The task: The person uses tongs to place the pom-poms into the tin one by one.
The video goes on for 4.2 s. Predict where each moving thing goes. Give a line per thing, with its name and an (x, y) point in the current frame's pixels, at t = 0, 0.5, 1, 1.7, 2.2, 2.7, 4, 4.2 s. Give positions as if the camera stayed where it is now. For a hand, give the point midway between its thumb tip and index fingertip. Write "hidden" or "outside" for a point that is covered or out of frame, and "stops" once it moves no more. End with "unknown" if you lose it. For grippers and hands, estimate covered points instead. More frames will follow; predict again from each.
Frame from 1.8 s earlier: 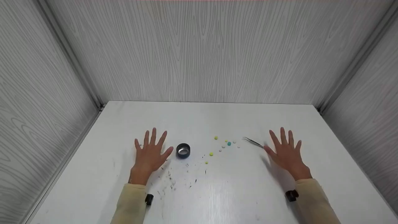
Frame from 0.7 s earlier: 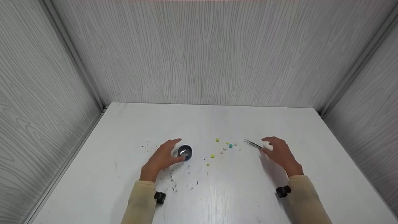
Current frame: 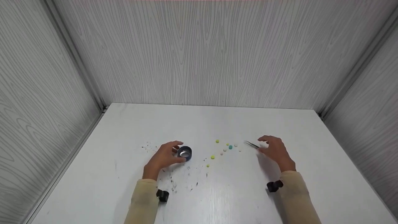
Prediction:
right hand: (256, 141) (256, 141) (254, 141) (253, 146) (255, 143) (255, 142) (247, 145) (247, 145)

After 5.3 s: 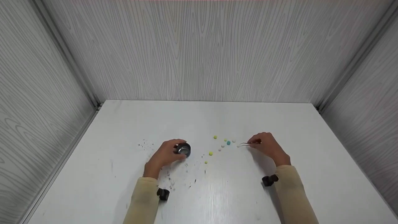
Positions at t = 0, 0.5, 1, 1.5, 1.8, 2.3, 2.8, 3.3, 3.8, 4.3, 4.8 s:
metal tweezers: (249, 144) (249, 143) (249, 144) (248, 144) (248, 144) (247, 143) (244, 142) (244, 141) (237, 140) (229, 140) (223, 142)
small white pom-pom: (238, 146) (238, 146) (238, 146) (238, 147) (238, 146) (237, 145) (234, 144) (233, 143) (227, 142) (219, 143) (212, 144)
right hand: (247, 141) (246, 141) (245, 142) (244, 141) (245, 142) (244, 141) (241, 140) (240, 139) (234, 138) (225, 138) (219, 139)

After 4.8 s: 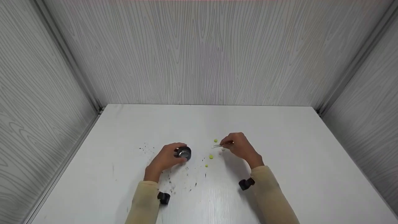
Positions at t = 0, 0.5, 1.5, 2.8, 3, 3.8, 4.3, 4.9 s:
metal tweezers: (223, 145) (215, 146) (198, 149) (195, 151) (198, 149) (216, 149) (222, 149) (221, 151)
small white pom-pom: (213, 147) (205, 149) (189, 152) hidden hidden hidden hidden hidden
right hand: (219, 143) (211, 143) (196, 145) (192, 147) (196, 146) (213, 146) (218, 147) (217, 149)

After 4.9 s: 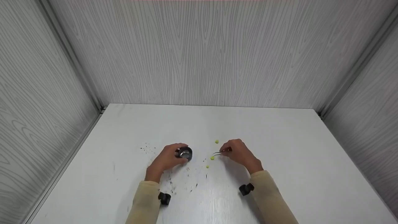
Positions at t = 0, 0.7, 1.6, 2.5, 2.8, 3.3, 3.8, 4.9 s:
metal tweezers: (222, 152) (222, 154) (222, 153) (220, 152) (217, 151) (211, 150) (203, 149) (199, 151)
yellow pom-pom: (212, 158) (212, 158) (213, 158) (210, 156) (208, 155) (202, 153) (194, 152) (189, 154)
right hand: (218, 150) (218, 151) (219, 151) (216, 150) (213, 149) (208, 147) (200, 145) (196, 148)

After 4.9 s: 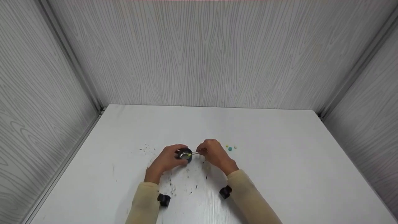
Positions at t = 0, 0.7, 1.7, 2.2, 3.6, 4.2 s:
metal tweezers: (198, 152) (205, 148) (221, 143) (226, 139) (225, 141) (213, 144)
yellow pom-pom: (217, 143) (217, 143) (217, 143) (217, 143) (216, 144) (204, 146)
right hand: (196, 149) (202, 145) (219, 140) (222, 137) (223, 138) (212, 141)

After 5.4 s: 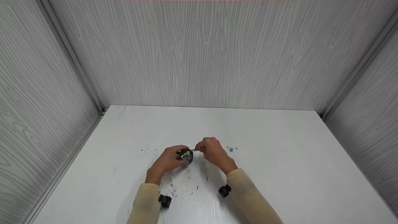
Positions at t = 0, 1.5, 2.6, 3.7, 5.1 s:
metal tweezers: (197, 149) (200, 149) (224, 147) (235, 146) (235, 149)
right hand: (196, 146) (198, 145) (220, 144) (231, 144) (233, 147)

